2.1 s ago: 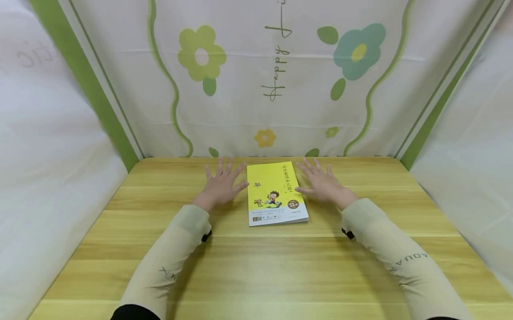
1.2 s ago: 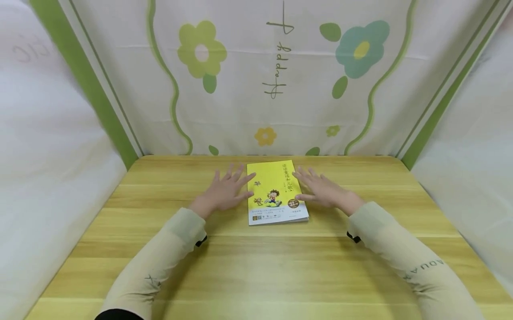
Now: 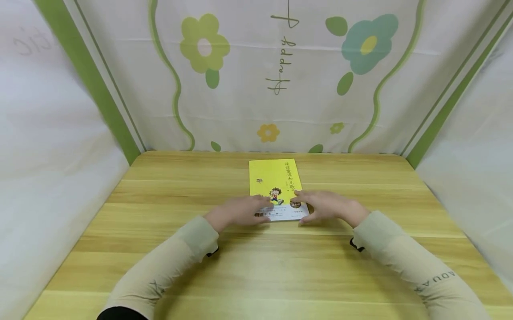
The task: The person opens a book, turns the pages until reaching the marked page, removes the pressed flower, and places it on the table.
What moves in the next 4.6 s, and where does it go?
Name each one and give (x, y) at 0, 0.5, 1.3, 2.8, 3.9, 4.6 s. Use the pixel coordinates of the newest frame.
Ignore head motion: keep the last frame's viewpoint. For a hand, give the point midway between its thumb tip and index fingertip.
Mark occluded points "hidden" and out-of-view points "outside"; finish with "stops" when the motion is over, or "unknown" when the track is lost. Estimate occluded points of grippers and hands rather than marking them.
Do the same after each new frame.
left hand: (272, 215) (270, 218) (274, 217) (282, 217) (279, 221) (281, 206)
right hand: (296, 213) (297, 213) (295, 206) (296, 204) (300, 208) (304, 196)

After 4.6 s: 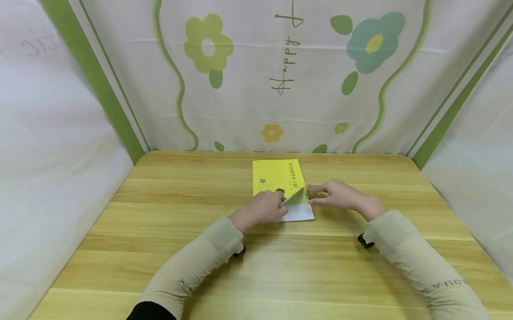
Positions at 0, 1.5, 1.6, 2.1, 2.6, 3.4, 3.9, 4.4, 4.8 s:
yellow children's book: (281, 189) (280, 188) (279, 188) (265, 185) (258, 188) stops
left hand: (285, 206) (271, 175) (268, 177) (257, 184) (253, 192) unknown
right hand: (308, 197) (302, 215) (302, 215) (302, 215) (302, 214) (304, 208) (301, 203) (304, 210) (305, 208)

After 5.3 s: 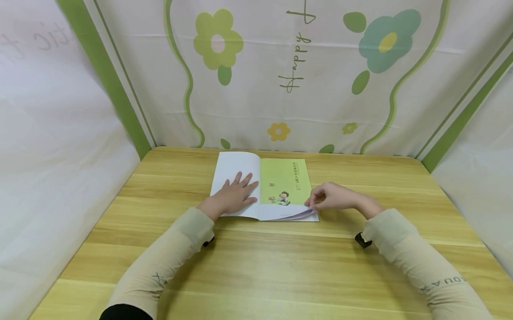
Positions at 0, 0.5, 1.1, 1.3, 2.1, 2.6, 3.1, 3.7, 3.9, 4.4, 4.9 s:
right hand: (315, 211) (316, 209) (311, 189) (317, 176) (284, 184) (267, 194) (261, 201) (268, 204) (279, 208) (296, 217) (302, 214)

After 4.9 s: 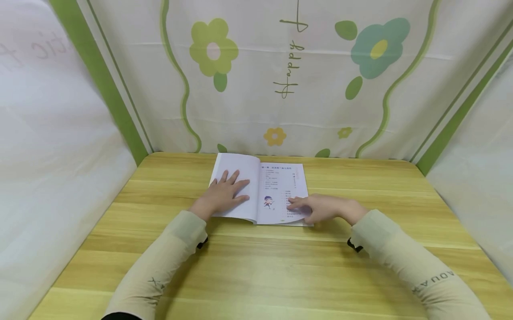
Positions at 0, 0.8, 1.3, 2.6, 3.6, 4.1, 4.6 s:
right hand: (297, 217) (298, 209) (297, 181) (269, 188) (259, 201) (278, 209) (289, 219)

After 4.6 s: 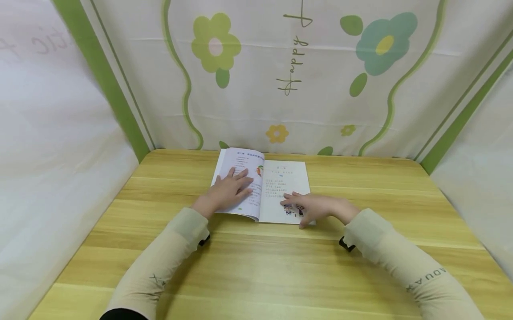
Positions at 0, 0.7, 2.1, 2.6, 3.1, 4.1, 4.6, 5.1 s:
right hand: (291, 217) (298, 213) (297, 194) (297, 174) (269, 187) (255, 195) (264, 193) (282, 214)

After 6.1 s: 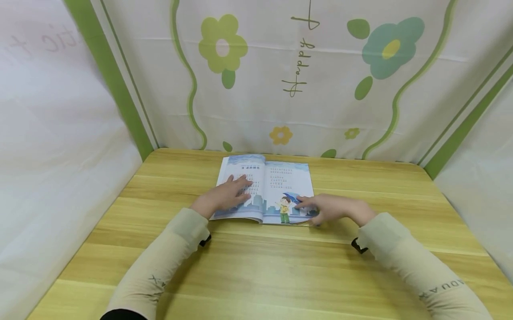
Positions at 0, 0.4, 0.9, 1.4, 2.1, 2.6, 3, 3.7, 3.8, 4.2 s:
right hand: (304, 217) (309, 213) (305, 198) (300, 190) (293, 178) (271, 189) (264, 194) (258, 201) (259, 202) (269, 204)

